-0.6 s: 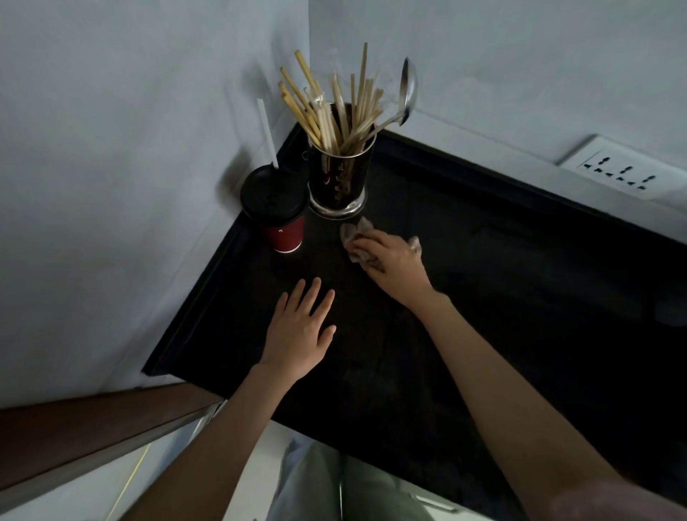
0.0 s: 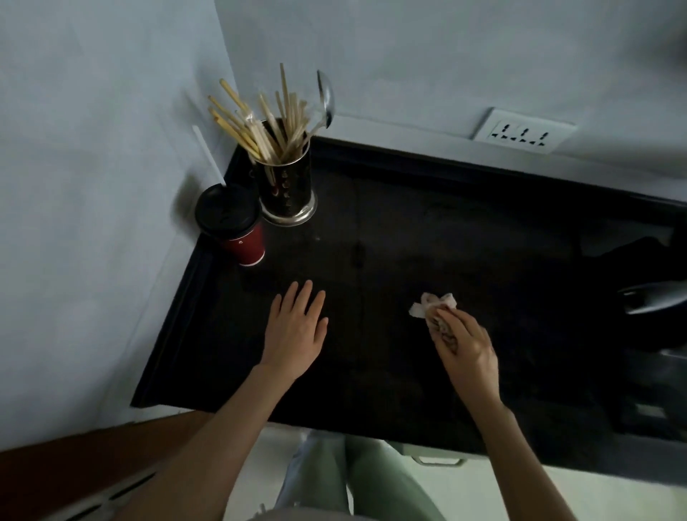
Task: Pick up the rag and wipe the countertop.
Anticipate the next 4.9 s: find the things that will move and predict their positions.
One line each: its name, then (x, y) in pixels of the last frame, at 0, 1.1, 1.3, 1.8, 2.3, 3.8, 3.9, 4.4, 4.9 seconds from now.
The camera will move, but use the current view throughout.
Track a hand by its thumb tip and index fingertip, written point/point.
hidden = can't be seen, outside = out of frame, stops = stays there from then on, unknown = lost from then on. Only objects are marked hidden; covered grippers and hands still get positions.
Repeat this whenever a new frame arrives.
crumpled pinkish-gray rag: (438, 316) outside outside outside outside hidden hidden hidden outside
left hand: (323, 322)/(317, 297) outside/(639, 513) outside outside outside unknown
right hand: (434, 339)/(435, 311) outside outside outside outside unknown

